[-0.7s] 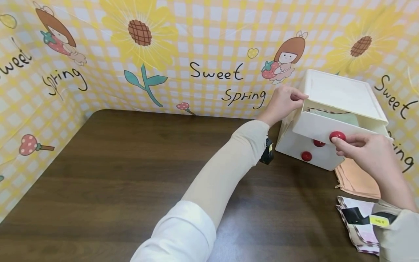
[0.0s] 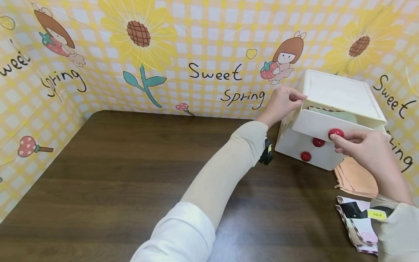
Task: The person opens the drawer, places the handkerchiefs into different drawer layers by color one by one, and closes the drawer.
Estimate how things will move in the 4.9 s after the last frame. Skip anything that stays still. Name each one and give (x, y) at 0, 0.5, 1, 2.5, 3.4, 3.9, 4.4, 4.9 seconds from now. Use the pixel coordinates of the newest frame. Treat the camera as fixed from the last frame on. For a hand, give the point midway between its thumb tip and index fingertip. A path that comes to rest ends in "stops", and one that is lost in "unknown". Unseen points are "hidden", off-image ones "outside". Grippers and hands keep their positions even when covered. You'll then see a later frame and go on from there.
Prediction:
right hand: (325, 139) (324, 137) (324, 135) (323, 127) (322, 133) (318, 142) (312, 146) (308, 145)

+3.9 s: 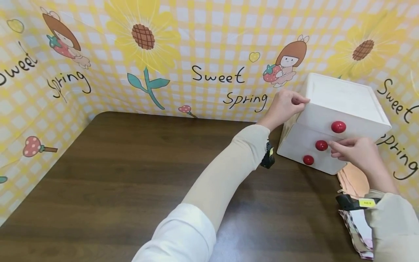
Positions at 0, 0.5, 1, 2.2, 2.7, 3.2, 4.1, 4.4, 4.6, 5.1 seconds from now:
white drawer with red knob: (321, 145) (321, 145) (321, 145) (322, 147) (322, 150) (323, 152) (325, 155) (325, 157) stops
right hand: (321, 146) (315, 149) (310, 148) (311, 154) (310, 158) (311, 162) (312, 171) (312, 174) (312, 177) (313, 182)

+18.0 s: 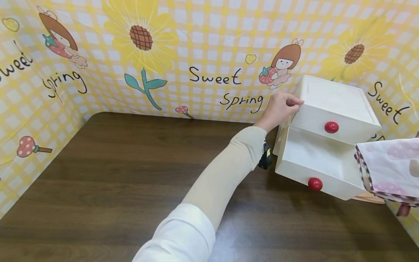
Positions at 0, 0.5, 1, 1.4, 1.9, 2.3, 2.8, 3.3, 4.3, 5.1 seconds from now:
pink-white handkerchief with checkered trim: hidden hidden (370, 147) (353, 144) (335, 145) (322, 145) (316, 150) (318, 154) (314, 156) (310, 157)

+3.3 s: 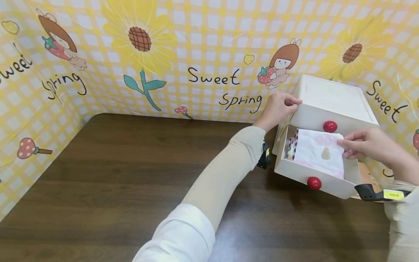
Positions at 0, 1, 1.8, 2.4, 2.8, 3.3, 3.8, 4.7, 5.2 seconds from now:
pink-white handkerchief with checkered trim: (317, 154) (313, 155) (309, 157) stops
right hand: (329, 145) (322, 150) (318, 156) (318, 159) (321, 159) (323, 156) (320, 159) (315, 183) (315, 194)

